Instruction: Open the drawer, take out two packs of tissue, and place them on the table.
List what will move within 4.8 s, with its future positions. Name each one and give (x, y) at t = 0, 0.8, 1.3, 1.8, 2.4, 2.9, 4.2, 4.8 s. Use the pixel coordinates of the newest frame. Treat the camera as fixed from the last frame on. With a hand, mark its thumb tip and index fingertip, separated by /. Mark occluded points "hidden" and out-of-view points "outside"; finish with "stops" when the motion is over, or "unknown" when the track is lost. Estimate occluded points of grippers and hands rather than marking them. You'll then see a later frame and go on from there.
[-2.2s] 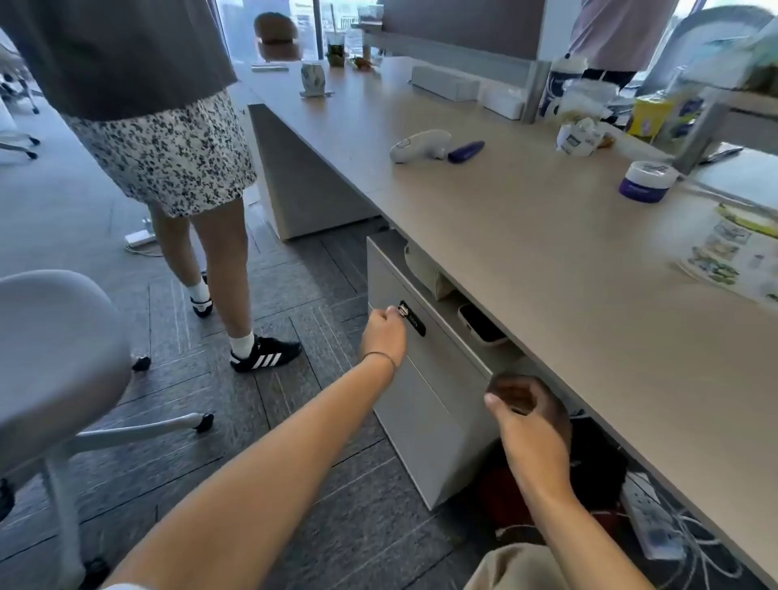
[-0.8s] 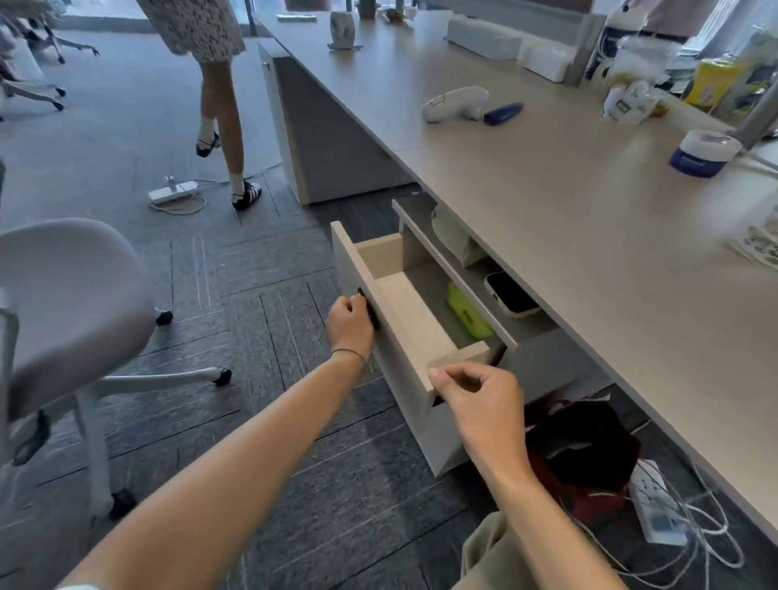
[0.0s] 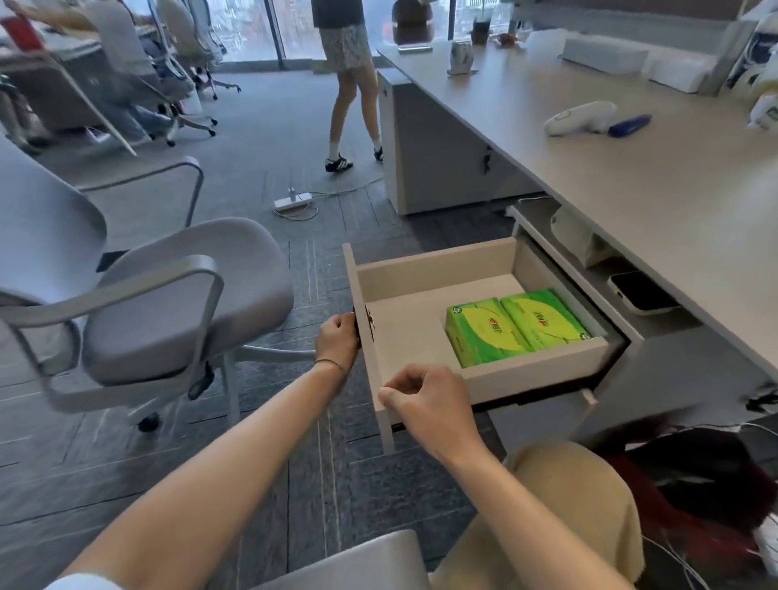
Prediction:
beige desk drawer: (468, 331) (452, 347) stops
green tissue pack: (486, 335) (496, 337) (467, 341) (441, 307) (422, 289) (539, 184) (737, 239) (700, 229)
green tissue pack: (543, 320) (542, 309) (533, 310) (518, 313) (507, 235) (718, 126) outside outside
left hand: (351, 315)/(361, 332) (462, 338)/(512, 324) (460, 369)/(477, 321) (449, 336)/(455, 272) (444, 299)/(421, 244) (577, 191)/(545, 120) outside outside
right hand: (379, 390)/(385, 398) (542, 300)/(534, 292) (537, 313)/(527, 300) (504, 338)/(511, 301) (482, 247)/(538, 184) (667, 152)/outside outside outside

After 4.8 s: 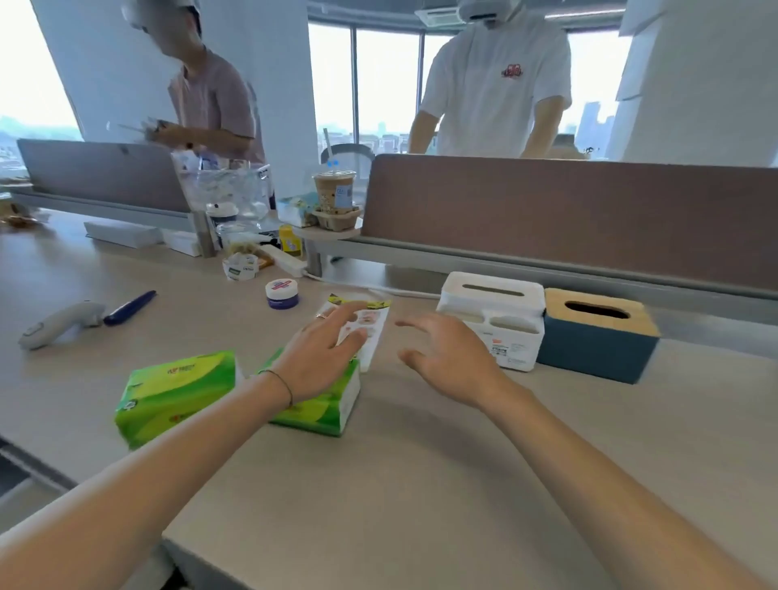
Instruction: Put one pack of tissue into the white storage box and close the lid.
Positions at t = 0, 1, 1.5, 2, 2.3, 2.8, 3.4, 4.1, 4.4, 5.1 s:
white storage box: (492, 338) (480, 339) (474, 397) (473, 408) (475, 411) (476, 412) (481, 411) (489, 392) stops
white slotted lid: (491, 300) (486, 298) (483, 341) (482, 350) (481, 349) (482, 349) (482, 351) (488, 338) (524, 333) (720, 423)
left hand: (361, 327)/(370, 304) (462, 328)/(447, 334) (453, 379)/(431, 387) (452, 399)/(424, 397) (454, 401)/(426, 397) (457, 403)/(425, 392) (447, 384)/(422, 390) (444, 365)/(438, 371) (475, 363)/(469, 359) (662, 445)/(656, 453)
right hand: (403, 351)/(398, 319) (489, 340)/(479, 339) (482, 393)/(475, 394) (489, 402)/(481, 408) (486, 403)/(483, 408) (482, 402)/(470, 396) (502, 403)/(494, 386) (522, 378)/(507, 370) (566, 375)/(547, 361) outside/(760, 468)

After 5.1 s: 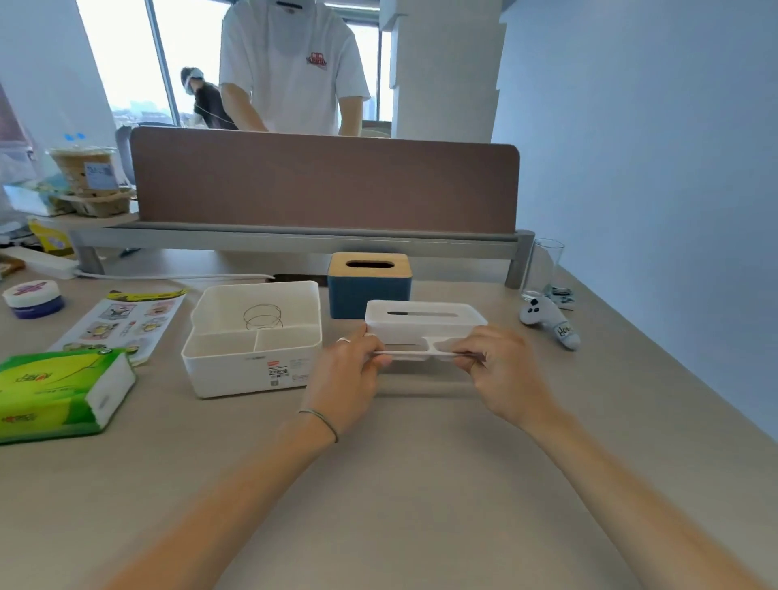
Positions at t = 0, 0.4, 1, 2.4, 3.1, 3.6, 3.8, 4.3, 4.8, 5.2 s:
green tissue pack: (61, 393) (61, 393) (61, 393) (61, 393) (84, 390) (145, 306) (216, 279) (281, 299) (283, 309) (294, 307)
white slotted lid: (425, 327) (424, 354) (420, 359) (408, 361) stops
left hand: (384, 352)/(384, 359) (383, 379)/(384, 388) (385, 394)/(378, 390) (15, 349)/(20, 339) (33, 377)/(46, 356) (86, 294)/(106, 279) (170, 270)/(183, 257) (250, 282)/(260, 279) (259, 292)/(264, 297) (288, 281)/(289, 279)
right hand: (458, 361)/(445, 351) (458, 383)/(449, 377) (447, 395)/(443, 389) (93, 363)/(77, 321) (56, 422)/(57, 338) (134, 333)/(121, 257) (211, 301)/(194, 233) (279, 316)/(264, 261) (277, 324)/(272, 278) (308, 303)/(301, 262)

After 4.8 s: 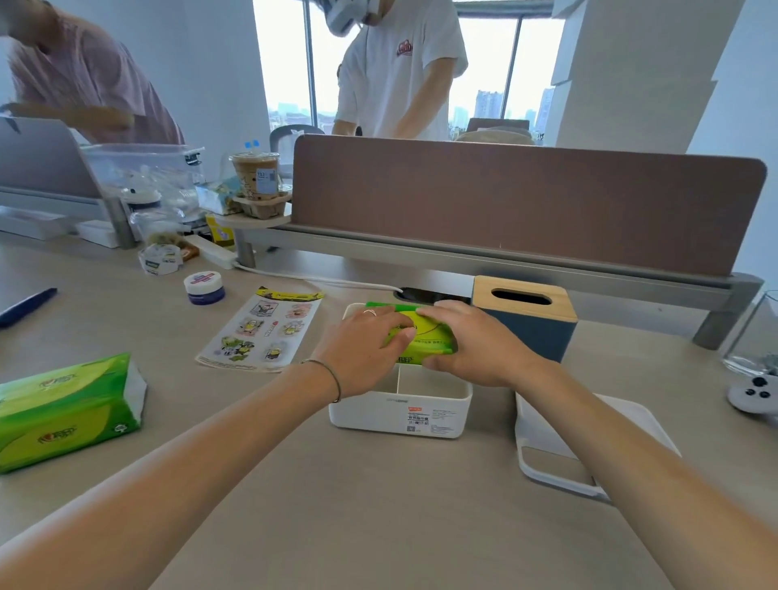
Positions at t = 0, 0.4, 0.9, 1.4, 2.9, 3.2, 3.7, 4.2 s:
white slotted lid: (586, 448) (586, 448) (586, 448) (596, 443) (401, 336) stops
left hand: (409, 326)/(408, 327) (449, 323)/(443, 315) (564, 415)/(552, 387) (552, 437)/(541, 404) (353, 329)/(355, 309) (352, 337)/(353, 317) (359, 332)/(363, 327) (391, 320)/(385, 308)
right hand: (419, 360)/(416, 305) (462, 348)/(458, 297) (635, 447)/(625, 401) (642, 480)/(641, 433) (442, 359)/(445, 321) (437, 365)/(440, 327) (437, 355)/(438, 330) (412, 326)/(421, 305)

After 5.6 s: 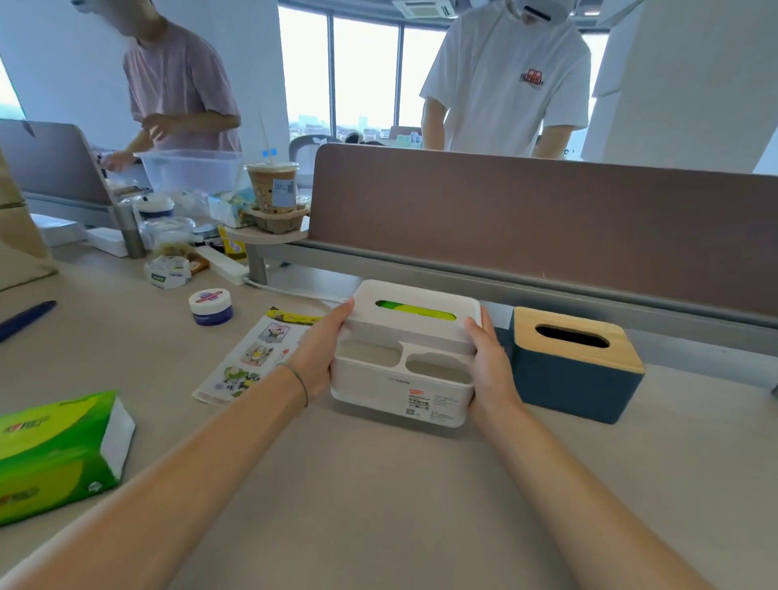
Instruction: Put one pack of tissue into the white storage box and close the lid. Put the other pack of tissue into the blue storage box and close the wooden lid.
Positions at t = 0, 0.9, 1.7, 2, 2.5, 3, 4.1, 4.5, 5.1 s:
white storage box: (401, 380) (404, 354) stops
blue storage box: (571, 382) (571, 382) (569, 385) (572, 386) (564, 462) (550, 519) (531, 498) (532, 495) (534, 473)
wooden slotted lid: (575, 338) (575, 338) (573, 339) (577, 338) (572, 394) (552, 444) (503, 419) (513, 411) (660, 411)
left hand: (351, 300)/(371, 316) (358, 273)/(372, 269) (537, 342)/(538, 322) (547, 339)/(547, 319) (542, 409)/(547, 371) (516, 470)/(524, 424) (492, 508)/(474, 402) (502, 509)/(475, 397) (666, 496)/(591, 313)
right hand: (463, 322)/(456, 302) (459, 281)/(467, 271) (605, 359)/(602, 334) (606, 361)/(603, 336) (610, 436)/(607, 392) (591, 495)/(586, 445) (495, 480)/(500, 464) (490, 447)/(489, 429) (633, 477)/(611, 388)

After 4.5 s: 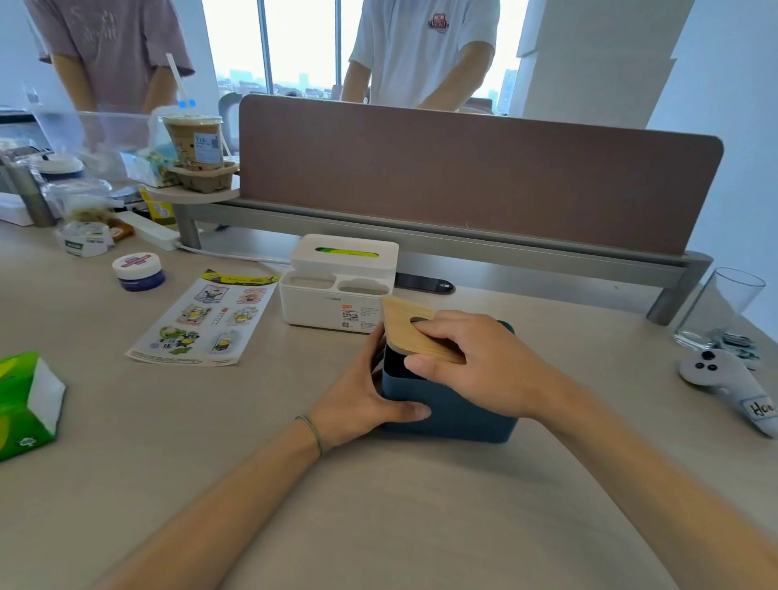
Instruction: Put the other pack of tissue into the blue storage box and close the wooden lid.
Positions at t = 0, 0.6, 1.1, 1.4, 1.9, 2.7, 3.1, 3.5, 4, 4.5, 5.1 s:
green tissue pack: (28, 404) (28, 404) (28, 404) (28, 404) (28, 404) (28, 404) (28, 404) (28, 404) (28, 404) (63, 400) (81, 391)
blue storage box: (447, 401) (446, 381) stops
wooden slotted lid: (425, 330) (533, 314) (674, 378) (663, 410) (633, 428) (643, 431) (643, 431) (643, 431) hidden hidden hidden
left hand: (422, 413)/(401, 329) (525, 370)/(478, 239) (690, 441)/(671, 363) (685, 460)/(655, 401) (635, 480)/(613, 421) (623, 415)/(630, 365) (499, 342)/(500, 291) (304, 336)/(300, 280) (60, 369)/(50, 315) outside outside
right hand: (403, 356)/(407, 347) (508, 364)/(498, 301) (678, 445)/(660, 381) (669, 468)/(651, 420) (635, 479)/(628, 440) (669, 416)/(660, 374) (536, 363)/(537, 318) (350, 343)/(346, 293) (125, 371)/(114, 319) outside outside

